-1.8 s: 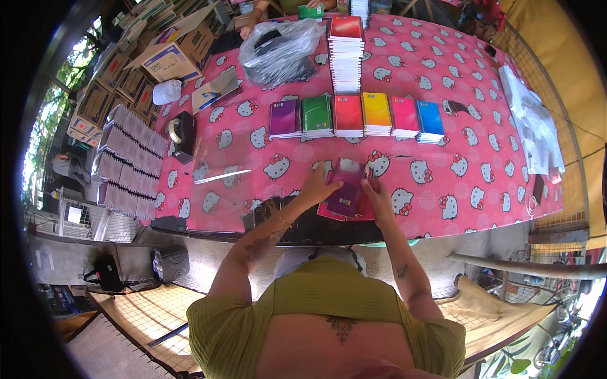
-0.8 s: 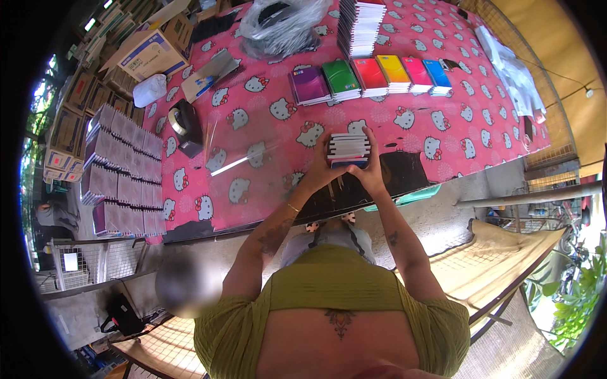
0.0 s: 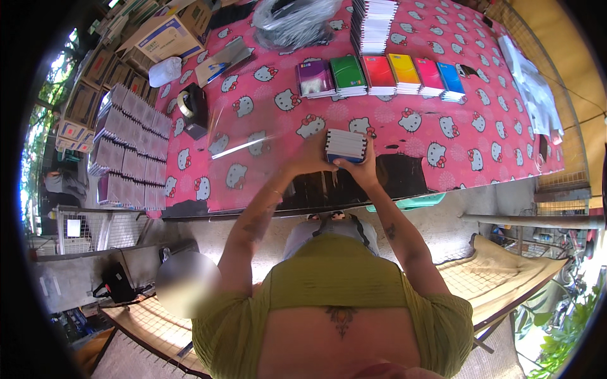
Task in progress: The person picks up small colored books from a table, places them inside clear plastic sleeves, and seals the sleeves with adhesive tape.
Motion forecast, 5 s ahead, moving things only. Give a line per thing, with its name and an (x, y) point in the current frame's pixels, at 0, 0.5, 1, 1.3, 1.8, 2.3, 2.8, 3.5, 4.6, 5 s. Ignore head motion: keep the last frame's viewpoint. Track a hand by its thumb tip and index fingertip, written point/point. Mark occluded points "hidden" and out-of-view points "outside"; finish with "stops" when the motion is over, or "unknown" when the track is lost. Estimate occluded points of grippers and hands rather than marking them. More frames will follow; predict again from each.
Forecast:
stack of small spiral notebooks: (345, 147) (346, 148) (244, 149) (262, 144) stops
clear plastic sleeve: (247, 166) (247, 166) (247, 166) (247, 166) (247, 166) (255, 167) (252, 170) (257, 149) (253, 137) (247, 139)
left hand: (338, 168)/(333, 128) (349, 164)/(338, 127) (239, 144)/(235, 154) (259, 137)/(250, 148) (238, 135)/(246, 144) (246, 188)/(248, 183) (244, 194)/(246, 187) (240, 145)/(244, 146) (274, 109)/(276, 105) (264, 111)/(265, 105)
right hand: (335, 162)/(355, 134) (340, 163)/(350, 136) (258, 147)/(265, 150) (277, 140)/(283, 143) (287, 139)/(290, 140) (292, 175)/(290, 171) (293, 174)/(289, 172) (293, 137)/(293, 138) (260, 175)/(255, 153) (261, 171)/(252, 151)

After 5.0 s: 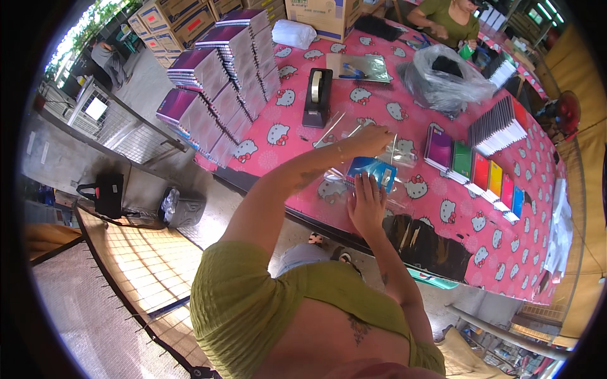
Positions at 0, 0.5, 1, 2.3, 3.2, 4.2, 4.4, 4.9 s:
clear plastic sleeve: (372, 169) (385, 170) (384, 171) (389, 180) (393, 192) (377, 184) stops
left hand: (383, 147)/(386, 142) (368, 177)/(371, 174) (353, 177)/(357, 166) (364, 180)/(350, 175) (309, 108)/(305, 105) (357, 153)/(363, 151) (379, 161)/(383, 161) (373, 158)/(378, 144)
right hand: (353, 198)/(359, 177) (348, 196)/(358, 177) (374, 192)/(378, 179) (366, 191)/(374, 178) (390, 179)/(393, 168) (387, 171)/(408, 153) (374, 198)/(382, 176) (387, 156)/(392, 146)

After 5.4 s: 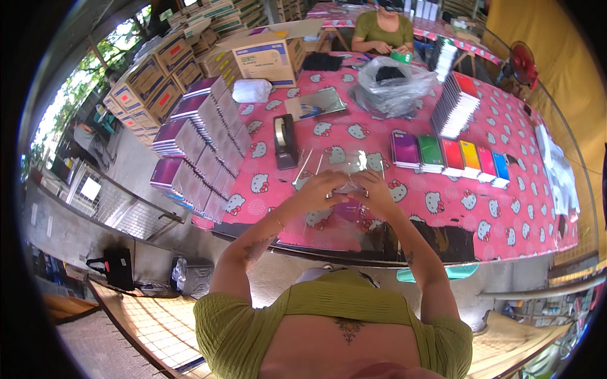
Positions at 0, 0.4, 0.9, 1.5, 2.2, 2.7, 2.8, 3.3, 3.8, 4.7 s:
stack of small spiral notebooks: (348, 202) (348, 196) (347, 191) (348, 194) (357, 189) (355, 191) (356, 197) (350, 201) (355, 211) (354, 209)
clear plastic sleeve: (348, 197) (349, 190) (347, 188) (349, 191) (359, 186) (355, 189) (356, 195) (350, 197) (355, 206) (354, 206)
left hand: (344, 195)/(346, 182) (349, 177)/(344, 171) (279, 148)/(280, 151) (349, 179)/(347, 171) (360, 194)/(360, 168) (337, 209)/(327, 191) (339, 200)/(334, 183) (276, 153)/(275, 154) (280, 157)/(277, 158) (355, 192)/(361, 190)
right hand: (352, 193)/(352, 179) (358, 178)/(362, 163) (355, 180)/(360, 169) (356, 179)/(363, 168) (369, 180)/(367, 173) (359, 201)/(362, 182) (356, 210)/(362, 189) (344, 202)/(344, 189) (348, 209)/(348, 201) (356, 225)/(351, 205)

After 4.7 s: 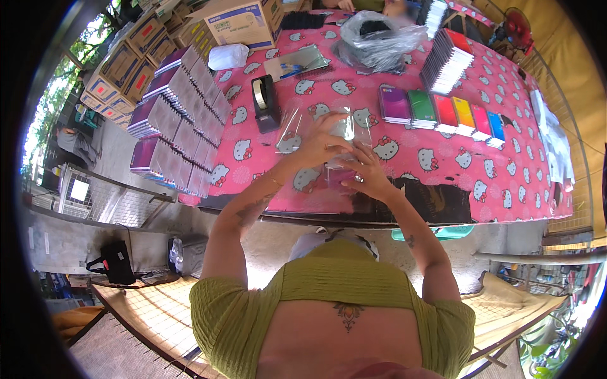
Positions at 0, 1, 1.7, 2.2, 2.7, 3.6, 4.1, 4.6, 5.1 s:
stack of small spiral notebooks: (342, 169) (343, 176) (335, 166) (338, 163) (343, 161) (117, 164) (252, 110) stops
clear plastic sleeve: (342, 165) (342, 171) (335, 162) (337, 160) (343, 158) (117, 164) (252, 110) stops
clear plastic sleeve: hidden hidden hidden hidden hidden (310, 156) (332, 154) (324, 157) (324, 157)
blue spiral notebook: (496, 126) (496, 126) (496, 126) (496, 126) (496, 126) (496, 126) (496, 126) (506, 123) (522, 160)
pink spiral notebook: (481, 119) (481, 119) (481, 119) (481, 119) (481, 119) (481, 119) (481, 119) (481, 119) (495, 117)
left hand: (342, 150)/(349, 148) (338, 167)/(341, 154) (261, 117)/(251, 114) (259, 122)/(256, 123) (341, 146)/(338, 137) (127, 161)/(123, 173) (257, 135)/(246, 125) (466, 159)/(469, 144) (490, 133)/(496, 127)
right hand: (346, 185)/(340, 164) (347, 166)/(344, 144) (340, 153)/(343, 138) (346, 151)/(350, 137) (348, 153)/(352, 137) (323, 155)/(320, 146) (371, 171)/(372, 163) (483, 144)/(491, 131) (470, 192)/(469, 186)

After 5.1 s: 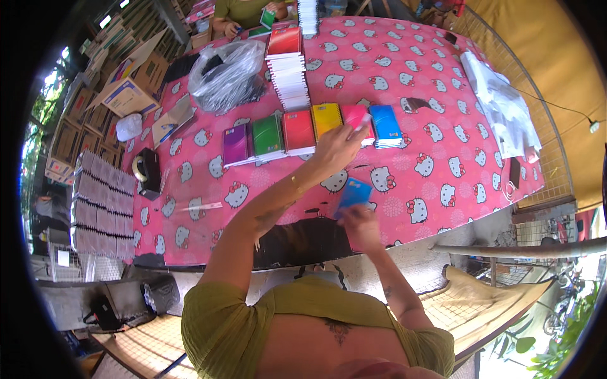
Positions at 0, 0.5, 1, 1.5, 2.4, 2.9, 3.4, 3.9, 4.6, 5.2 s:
blue spiral notebook: (354, 197) (331, 229) (331, 229) (331, 229) (331, 229) (331, 229) (331, 229) (331, 229) (272, 246) (246, 253)
pink spiral notebook: (357, 118) (316, 210) (316, 210) hidden hidden hidden hidden hidden hidden hidden
yellow spiral notebook: (327, 119) (325, 122) (323, 141) (333, 214) (333, 214) hidden hidden hidden hidden hidden
red spiral notebook: (299, 130) (295, 131) (282, 153) (302, 247) (302, 247) (302, 247) hidden hidden hidden hidden
yellow spiral notebook: hidden hidden (317, 122) (326, 121) (334, 203) hidden hidden hidden hidden hidden
green spiral notebook: (267, 135) (267, 135) (267, 135) (265, 130) (306, 199) (306, 199) (306, 199) (306, 199) hidden hidden
pink spiral notebook: hidden (354, 122) (354, 122) (354, 122) (358, 120) (335, 193) (341, 201) (341, 201) hidden hidden
red spiral notebook: hidden hidden hidden (297, 129) (298, 132) (311, 200) (304, 227) (304, 227) (282, 251) hidden
blue spiral notebook: (385, 122) (385, 122) (385, 122) (385, 122) (385, 122) (385, 122) (374, 125) (326, 203) (318, 198) hidden
purple spiral notebook: (236, 144) (236, 144) (236, 144) (236, 144) (236, 144) (236, 144) (234, 145) (239, 142) (296, 205) (269, 217)
left hand: (357, 140)/(364, 130) (304, 152)/(300, 139) (282, 136)/(279, 130) (284, 151)/(283, 138) (305, 159)/(305, 144) (303, 218)/(310, 206) (232, 165)/(230, 151) (251, 157)/(252, 143) (291, 204)/(288, 195) (270, 241)/(263, 207)
right hand: (350, 218)/(346, 212) (338, 143)/(330, 132) (341, 168)/(334, 156) (323, 146)/(323, 128) (361, 139)/(357, 128) (347, 191)/(333, 178) (384, 144)/(383, 132) (352, 200)/(359, 187) (303, 198)/(310, 189) (268, 252)/(289, 205)

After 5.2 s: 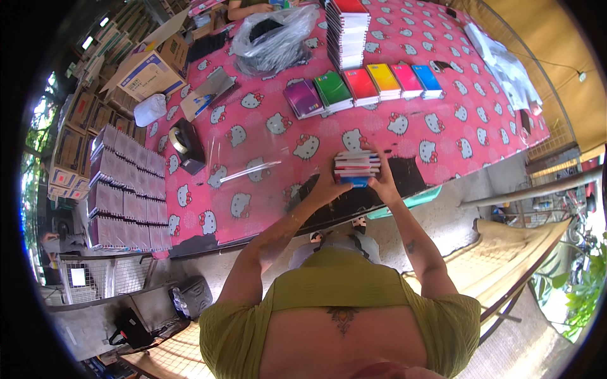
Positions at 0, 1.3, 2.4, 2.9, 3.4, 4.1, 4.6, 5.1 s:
blue spiral notebook: (356, 181) (343, 184) (254, 170) (254, 170) (256, 168) (254, 168) (256, 169) (257, 163)
left hand: (352, 185)/(341, 152) (349, 176)/(326, 153) (234, 183)/(236, 186) (228, 191)/(227, 185) (246, 141)/(244, 141) (249, 141)/(248, 139) (253, 178)/(254, 172) (257, 177)/(257, 167)
right hand: (370, 182)/(375, 141) (342, 181)/(349, 156) (283, 177)/(284, 173) (279, 177)/(274, 169) (254, 202)/(249, 182) (257, 199)/(249, 182) (259, 200)/(252, 183) (269, 181)/(263, 169)

